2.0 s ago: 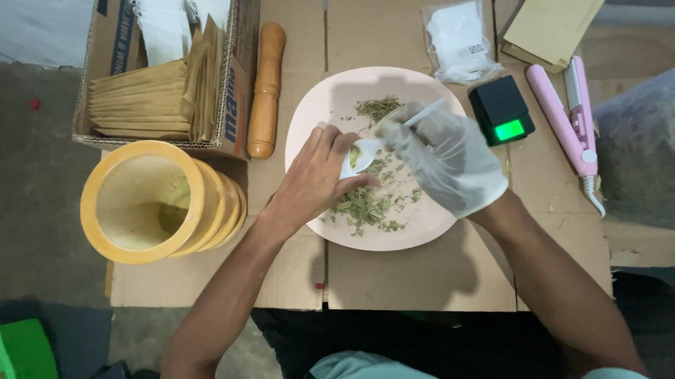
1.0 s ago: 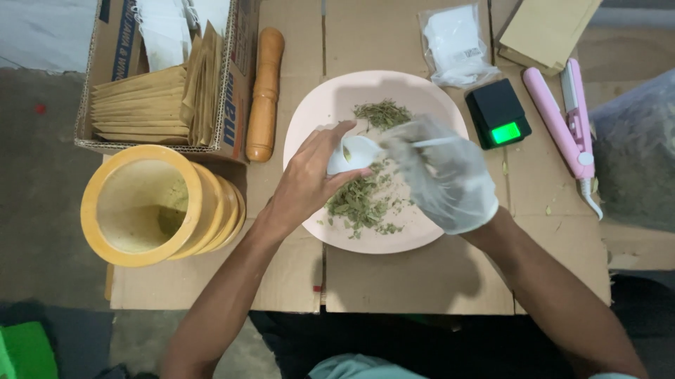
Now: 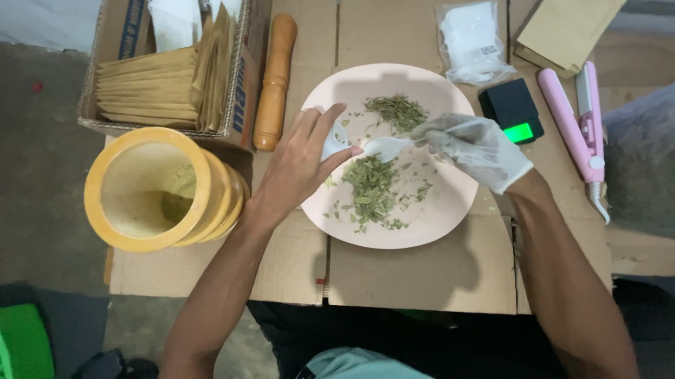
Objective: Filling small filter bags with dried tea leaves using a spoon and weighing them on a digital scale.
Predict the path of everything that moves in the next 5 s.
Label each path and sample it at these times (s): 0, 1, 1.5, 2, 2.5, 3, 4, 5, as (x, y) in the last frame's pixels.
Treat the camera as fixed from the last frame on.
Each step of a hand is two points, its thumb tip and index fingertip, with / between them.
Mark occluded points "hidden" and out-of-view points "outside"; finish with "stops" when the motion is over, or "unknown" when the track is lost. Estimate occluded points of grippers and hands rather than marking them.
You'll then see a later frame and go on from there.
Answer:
white plastic spoon: (413, 141) (441, 122) (422, 139) (402, 142) (402, 149) (413, 143) (410, 150) (413, 151)
small white filter bag: (334, 141) (352, 153) (354, 154) (359, 162) (362, 159) (353, 149) (339, 145) (340, 145)
left hand: (358, 150)/(346, 105) (376, 169)/(368, 119) (379, 171)/(370, 120) (383, 179)/(378, 126) (390, 183)/(376, 105) (377, 169)/(367, 119) (363, 159)/(352, 122) (363, 161)/(354, 123)
right hand: (420, 141)/(414, 144) (454, 105)/(446, 106) (422, 127)/(414, 131) (392, 136)/(389, 138) (394, 146)/(393, 140) (408, 134)/(412, 133) (415, 146)/(410, 151) (406, 135)/(406, 151)

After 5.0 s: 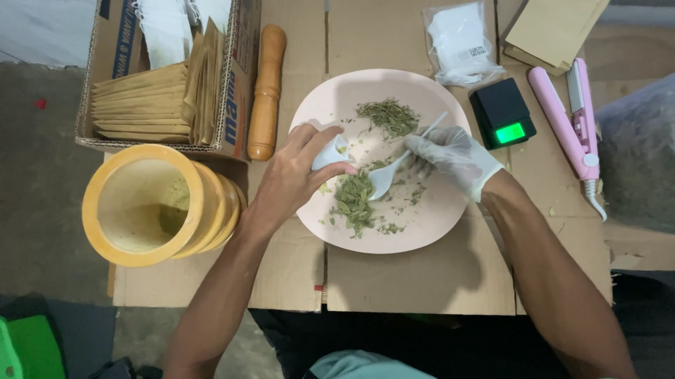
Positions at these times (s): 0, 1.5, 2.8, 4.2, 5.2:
white plastic spoon: (405, 155) (382, 134) (435, 128) (396, 150) (428, 108)
small white filter bag: (331, 153) (347, 160) (330, 151) stops
left hand: (355, 168)/(344, 130) (372, 178)/(360, 137) (355, 173)/(337, 129) (356, 170)/(343, 128) (358, 162)/(338, 132)
right hand: (398, 140)/(398, 156) (378, 126)/(372, 135) (448, 113)/(435, 121) (390, 138)/(390, 145) (425, 96)/(421, 91)

